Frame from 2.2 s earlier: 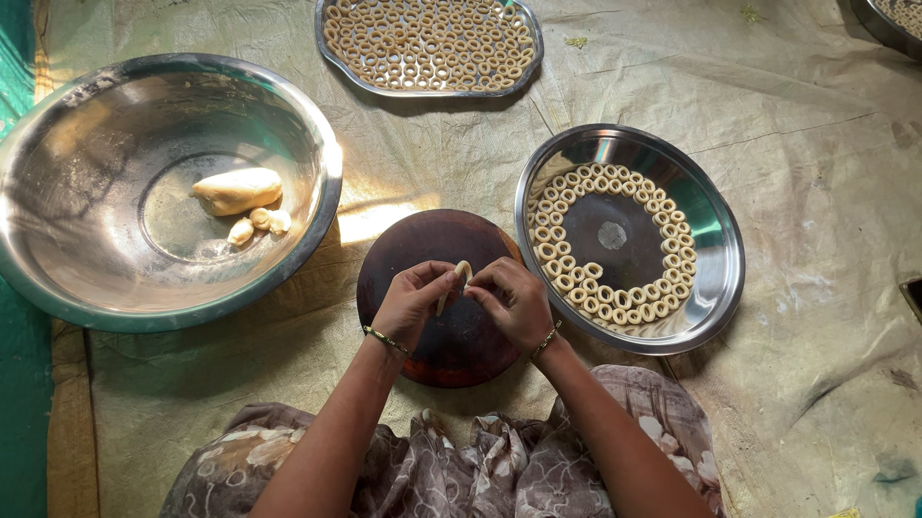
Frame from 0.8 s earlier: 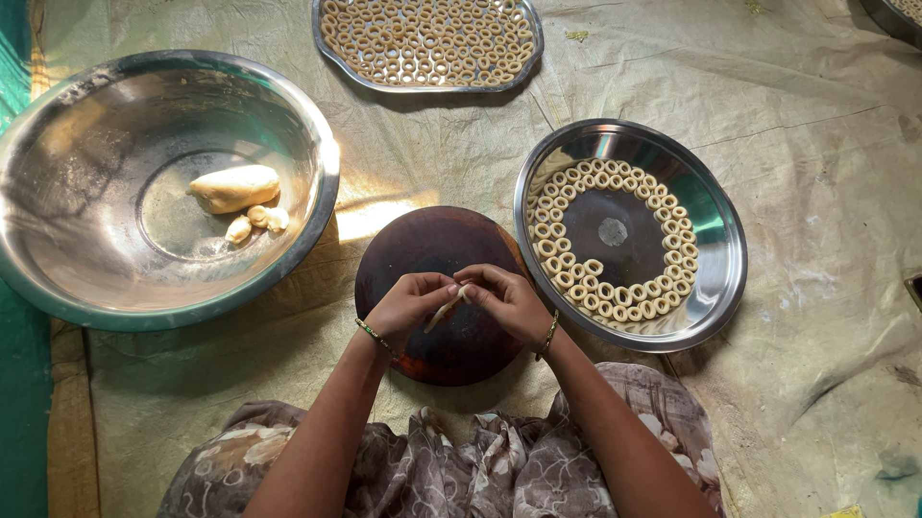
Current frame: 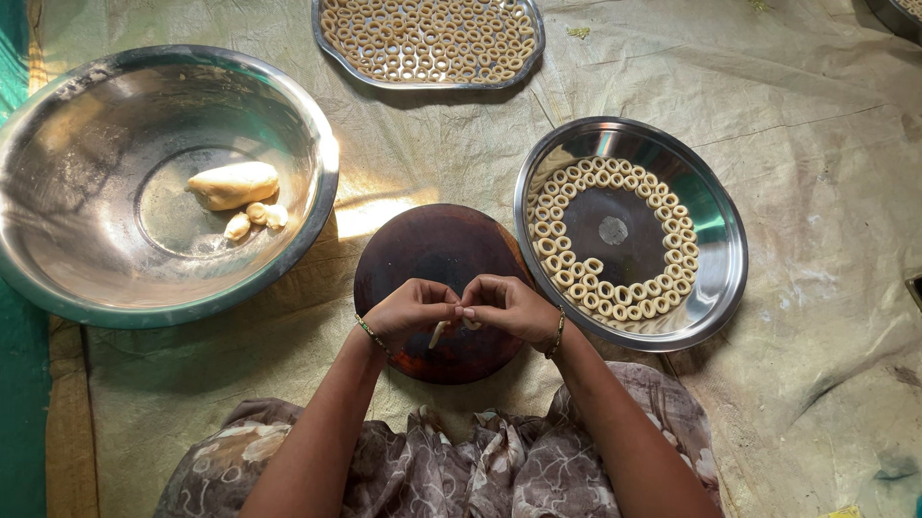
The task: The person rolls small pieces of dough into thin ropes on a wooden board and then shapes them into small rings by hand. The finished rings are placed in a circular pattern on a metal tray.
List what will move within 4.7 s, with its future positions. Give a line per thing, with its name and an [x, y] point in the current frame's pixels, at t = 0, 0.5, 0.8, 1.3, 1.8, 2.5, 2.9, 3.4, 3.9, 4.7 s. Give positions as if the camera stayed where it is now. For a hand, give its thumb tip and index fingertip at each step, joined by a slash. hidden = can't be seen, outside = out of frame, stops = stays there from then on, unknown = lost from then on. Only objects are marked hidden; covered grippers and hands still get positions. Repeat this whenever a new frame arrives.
small dough ring: [470, 319] [475, 301] [474, 292] [471, 293] [470, 286] [454, 286] [447, 293] [423, 301] [427, 312] [491, 314]
thin dough rope piece: [436, 334] [427, 295] [423, 274] [425, 266] stops
left hand: [460, 311]/[458, 317] [433, 286]/[429, 284] [438, 279]/[433, 271] [469, 292]/[465, 286] [462, 286]/[467, 289] [448, 285]/[455, 285] [436, 291]/[445, 289] [415, 308]/[421, 301] [415, 308]/[424, 310] [480, 330]/[483, 319]
right hand: [466, 312]/[464, 309] [475, 298]/[470, 291] [478, 289]/[474, 281] [476, 291]/[475, 267] [479, 276]/[484, 247] [481, 274]/[484, 255] [476, 327]/[476, 305] [487, 369]/[486, 349] [487, 350]/[487, 335] [498, 320]/[495, 313]

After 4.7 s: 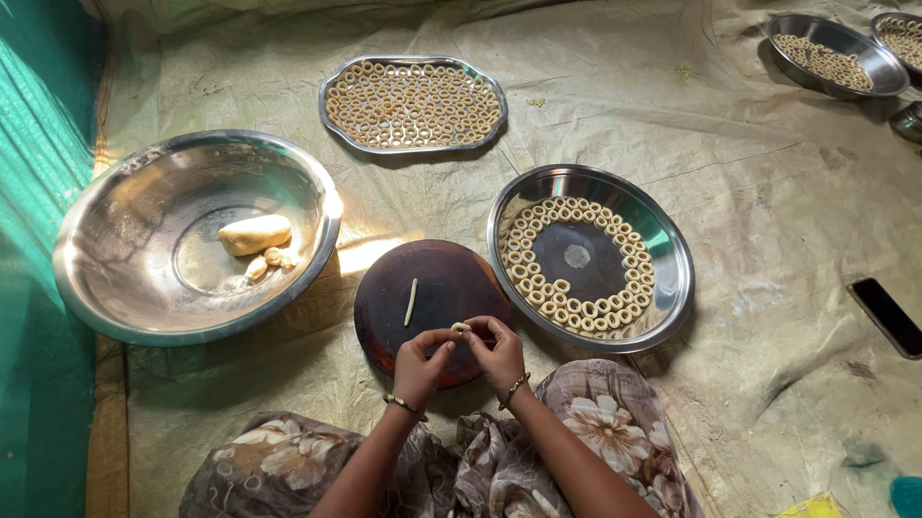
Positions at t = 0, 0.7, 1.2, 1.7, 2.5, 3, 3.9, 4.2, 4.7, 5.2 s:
small dough ring: [461, 328] [452, 343] [444, 358] [434, 336] [418, 319] [405, 305] [405, 313] stops
left hand: [452, 342]/[456, 334] [446, 342]/[452, 346] [435, 350]/[441, 357] [424, 332]/[432, 332] [412, 317]/[418, 316] [398, 310]/[405, 306] [390, 308]/[406, 308] [398, 309]/[405, 315] [389, 306]/[405, 310] [398, 309]/[407, 313]
right hand: [466, 332]/[464, 327] [459, 346]/[457, 337] [448, 358]/[450, 311] [471, 334]/[477, 295] [457, 357]/[455, 332] [451, 355]/[453, 336] stops

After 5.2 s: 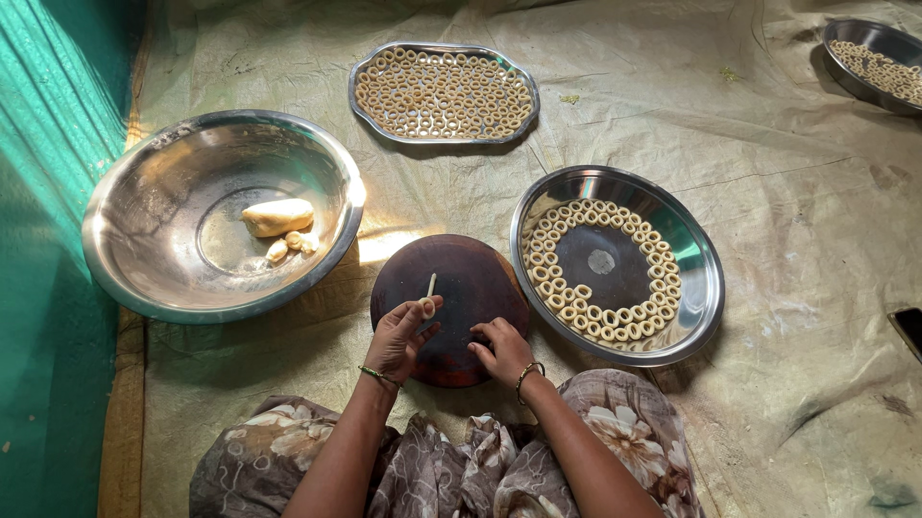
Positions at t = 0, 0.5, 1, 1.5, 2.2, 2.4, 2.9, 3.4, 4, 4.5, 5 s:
small dough ring: [426, 308] [425, 296] [424, 310] [422, 308] [431, 308] [431, 309] [429, 297] [427, 304] [426, 298] [463, 317] [461, 326]
left hand: [417, 303]/[426, 307] [419, 305]/[426, 300] [397, 295]/[424, 308] [422, 307]/[430, 305] [420, 303]/[433, 304] [426, 306]/[432, 308] [427, 312]/[432, 303] [431, 315]/[432, 307] [429, 318]/[428, 303] [467, 332]/[467, 317] [480, 347]/[464, 325]

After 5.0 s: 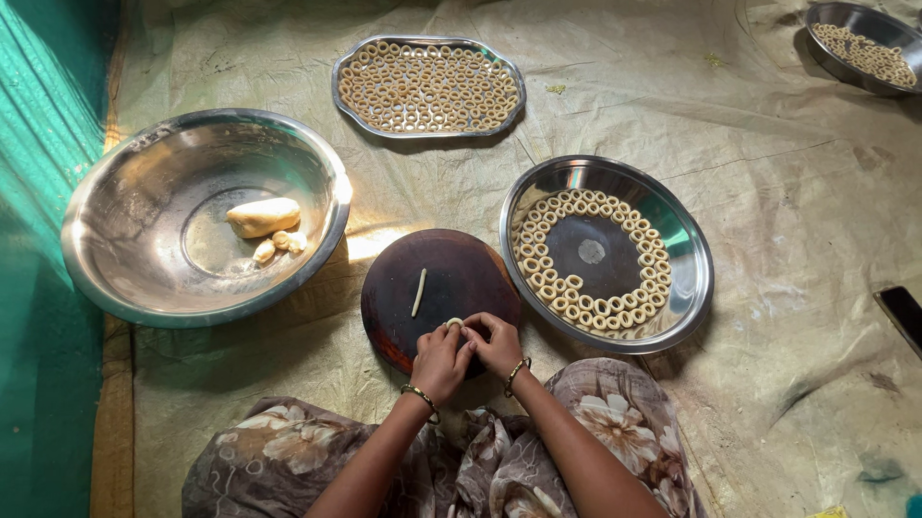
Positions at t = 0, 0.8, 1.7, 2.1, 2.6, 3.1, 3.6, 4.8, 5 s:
left hand: [473, 345]/[457, 324] [458, 329]/[454, 321] [443, 318]/[449, 314] [448, 322]/[454, 319] [448, 323]/[452, 321] [447, 325]/[448, 314] stops
right hand: [465, 329]/[465, 326] [465, 326]/[462, 328] [452, 340]/[453, 322] [459, 329]/[455, 323] [461, 328]/[455, 323] [462, 335]/[459, 331] [463, 330]/[463, 320] [460, 332]/[465, 299] [461, 334]/[463, 300]

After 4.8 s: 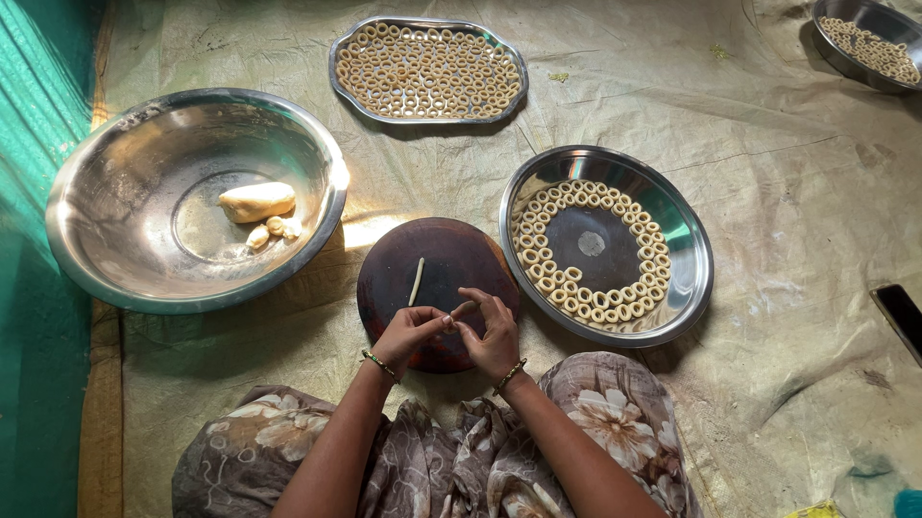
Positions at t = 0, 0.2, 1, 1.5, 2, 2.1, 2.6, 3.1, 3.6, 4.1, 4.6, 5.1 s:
small dough ring: [448, 322] [448, 324] [443, 313] [441, 314] [448, 319] [450, 320] [570, 271] [593, 285] stops
left hand: [448, 319]/[451, 325] [449, 320]/[451, 325] [434, 308]/[443, 312] [433, 307]/[441, 313] [438, 312]/[444, 318] [437, 309]/[443, 313] [422, 307]/[426, 305] [430, 311]/[431, 306] [433, 315]/[435, 310] [396, 292]/[388, 296] [407, 301]/[397, 298] [408, 292]/[406, 287]
right hand: [456, 324]/[462, 290] [457, 326]/[460, 291] [472, 308]/[468, 282] [453, 324]/[447, 307] [456, 325]/[455, 306] [456, 324]/[457, 306] [574, 271]/[578, 265] [596, 286]/[600, 282] [589, 288]/[595, 284] [573, 260]/[574, 251] [434, 273]/[416, 256] [426, 281]/[418, 274]

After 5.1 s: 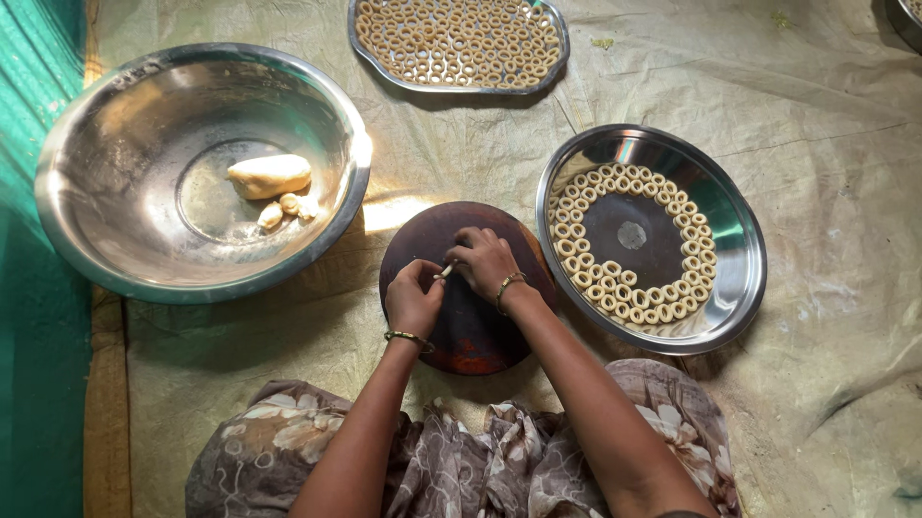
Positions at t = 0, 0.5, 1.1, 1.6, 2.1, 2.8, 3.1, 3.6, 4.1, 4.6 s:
thin dough rope piece: [444, 272] [468, 281] [475, 317] [483, 322] [483, 322] [479, 330] [480, 336] [488, 335] [475, 320] [472, 323]
left hand: [439, 281]/[437, 275] [442, 280]/[440, 273] [439, 310]/[442, 288] [464, 309]/[466, 300] [472, 312]/[474, 303] [467, 305]/[475, 311] [472, 313]/[477, 325] [481, 332]/[483, 333] [464, 316]/[473, 315] [462, 310]/[473, 314]
right hand: [457, 268]/[449, 259] [495, 292]/[492, 277] [507, 316]/[500, 302] [504, 315]/[502, 300] [495, 320]/[487, 315] [490, 328]/[491, 318] [488, 336]/[489, 326] [493, 334]/[497, 298] [496, 325]/[493, 309] [497, 325]/[494, 309]

